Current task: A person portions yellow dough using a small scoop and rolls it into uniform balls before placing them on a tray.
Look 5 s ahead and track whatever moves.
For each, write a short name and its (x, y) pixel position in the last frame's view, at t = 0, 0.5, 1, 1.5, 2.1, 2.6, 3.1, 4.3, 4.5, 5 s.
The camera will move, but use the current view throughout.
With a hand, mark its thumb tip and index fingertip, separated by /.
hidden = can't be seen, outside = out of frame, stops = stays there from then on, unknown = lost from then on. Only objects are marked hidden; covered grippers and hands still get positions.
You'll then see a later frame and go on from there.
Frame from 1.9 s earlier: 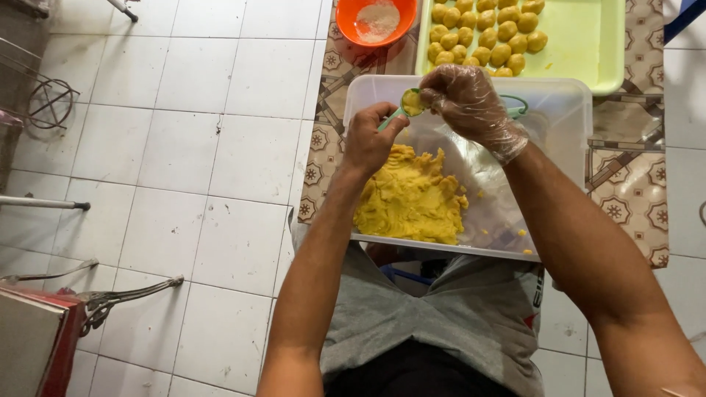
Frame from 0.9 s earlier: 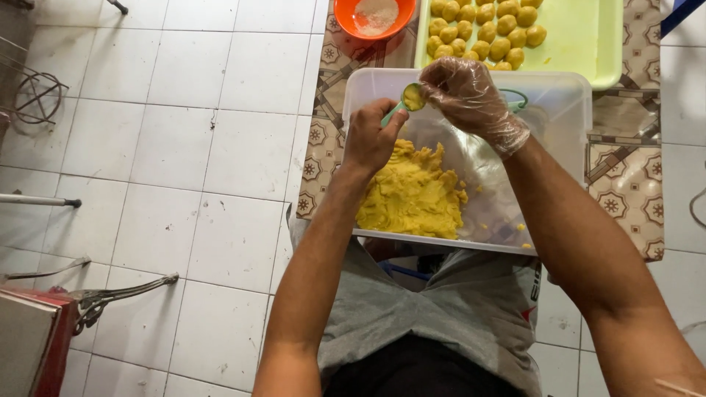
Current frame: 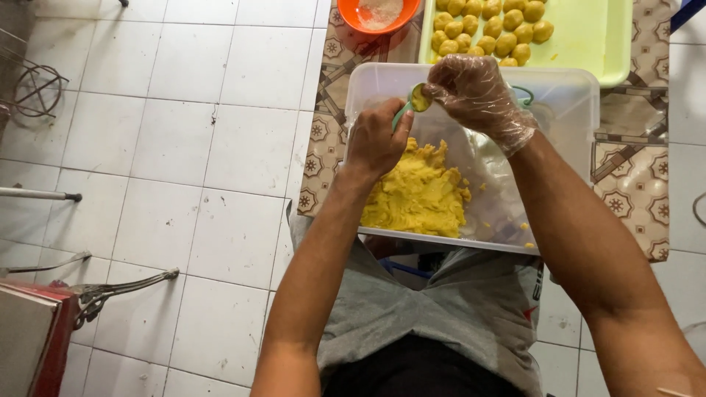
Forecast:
small green measuring scoop: (409, 106) (408, 103) (400, 98) (392, 93) stops
yellow dough ball: (421, 97) (420, 95) (409, 91) (397, 87) stops
left hand: (408, 111)/(407, 114) (407, 109)/(405, 112) (388, 89)/(399, 100) stops
right hand: (420, 85)/(426, 86) (417, 85)/(428, 89) (400, 91)/(389, 81) (395, 90)/(396, 71) (395, 91)/(398, 72) (399, 86)/(396, 72) (398, 83)/(400, 67) (406, 81)/(396, 60) (405, 80)/(397, 56) (406, 86)/(395, 64)

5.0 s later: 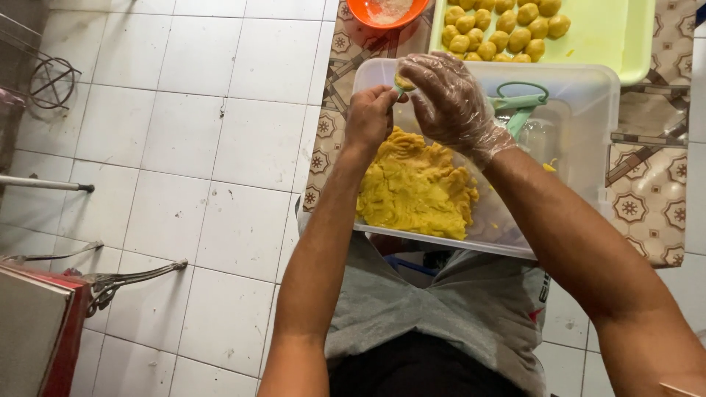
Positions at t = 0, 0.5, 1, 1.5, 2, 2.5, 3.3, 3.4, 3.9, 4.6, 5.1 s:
small green measuring scoop: (398, 90) (400, 89) hidden hidden hidden hidden (412, 96) (414, 98) (414, 100) (392, 107) (394, 105)
yellow dough ball: (405, 82) (406, 80) hidden hidden hidden hidden (425, 83) (428, 86) (429, 90) hidden hidden
left hand: (396, 90)/(407, 101) (399, 91)/(407, 101) (400, 88)/(410, 103) (399, 95)/(408, 101) (399, 95)/(406, 102) (399, 93)/(407, 101) (407, 97)/(414, 104) (409, 98)/(416, 104) (410, 102)/(417, 109) (403, 97)/(400, 105) (396, 94)/(404, 101)
right hand: (416, 86)/(404, 63) (418, 84)/(406, 67) (416, 90)/(395, 81) (409, 93)/(396, 81) (406, 102)/(392, 81) (408, 106)/(394, 70) (417, 118)/(406, 74) (423, 112)/(414, 71) (424, 110)/(414, 75) (414, 91)/(398, 93) (410, 85)/(401, 87)

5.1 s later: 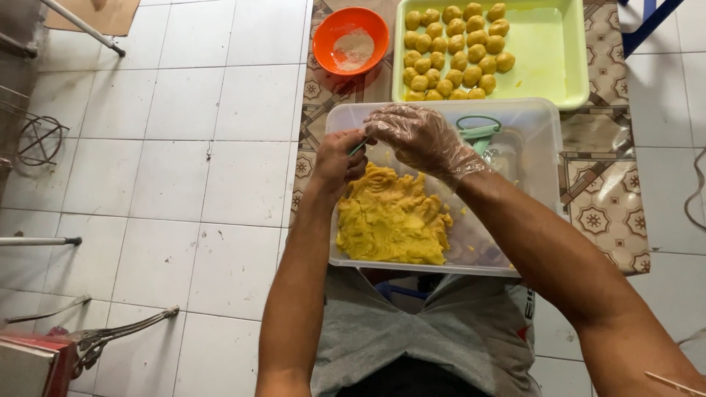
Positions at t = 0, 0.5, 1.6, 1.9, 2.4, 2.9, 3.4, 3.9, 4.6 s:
small green measuring scoop: (362, 144) (369, 128) (370, 131) (370, 131) (369, 130) (366, 133) (364, 137) (368, 133) (371, 142)
yellow dough ball: hidden (378, 116) (374, 121) (379, 119) (377, 118) hidden hidden hidden (384, 132)
left hand: (362, 135)/(370, 141) (362, 128)/(375, 136) (364, 130)/(373, 136) (363, 130)/(375, 135) (363, 130)/(378, 138) (364, 132)/(370, 138) (363, 133)/(370, 138) (369, 136)/(376, 140) (386, 142)/(387, 144)
right hand: (373, 127)/(365, 130) (394, 116)/(377, 96) (383, 141)/(357, 102) (389, 128)/(368, 96) (398, 122)/(381, 90) (376, 138)/(353, 120) (375, 126)/(355, 120) (374, 128)/(363, 119) (379, 133)/(374, 107)

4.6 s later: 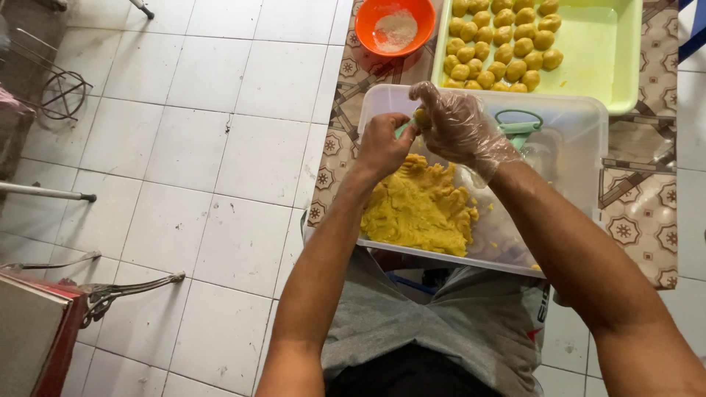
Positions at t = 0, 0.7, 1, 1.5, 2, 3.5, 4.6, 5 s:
yellow dough ball: (421, 117) (441, 112) (454, 91) (446, 107) (449, 104) hidden (473, 92) (471, 84)
right hand: (416, 118)/(415, 91) (440, 127)/(435, 94) (454, 111)/(445, 80) (443, 123)/(422, 105) (454, 95)/(430, 120) (478, 61)/(474, 78) (450, 93)/(459, 91) (465, 60)/(479, 109)

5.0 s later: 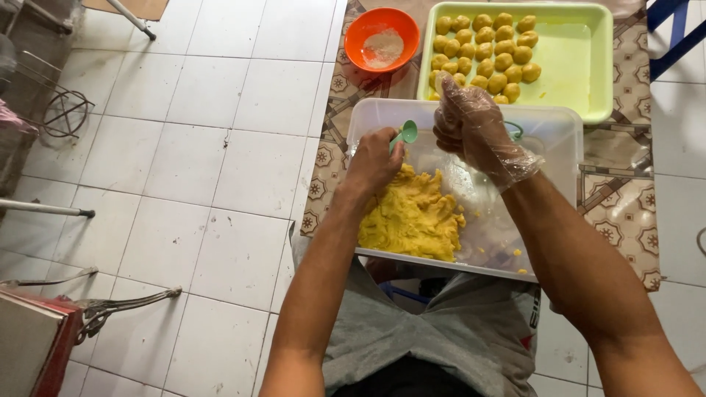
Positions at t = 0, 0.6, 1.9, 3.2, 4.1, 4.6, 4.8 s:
yellow dough ball: (449, 95) (447, 86) (444, 98) hidden (490, 126) (457, 185) (460, 189)
right hand: (441, 73)/(456, 118) (456, 74)/(442, 94) (438, 113)/(432, 88) (465, 67)/(457, 118) (478, 140)/(486, 112) (454, 186)/(460, 168) (468, 186)/(454, 177)

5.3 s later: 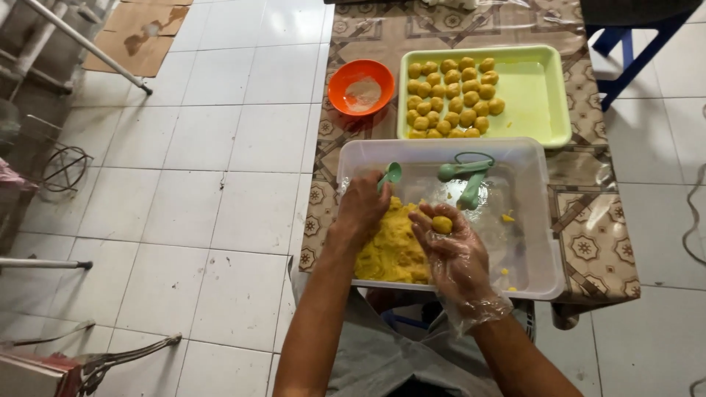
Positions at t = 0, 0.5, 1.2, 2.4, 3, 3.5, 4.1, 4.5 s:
yellow dough ball: (441, 224) (446, 228) (433, 227) hidden (450, 243) (422, 240) (420, 225) (418, 217)
right hand: (427, 244)/(438, 208) (457, 219)/(433, 224) (434, 236)/(431, 214) (444, 239)/(457, 269) (503, 197)/(472, 181) (437, 215)/(421, 222) (433, 215)/(441, 252) (422, 224)/(410, 213)

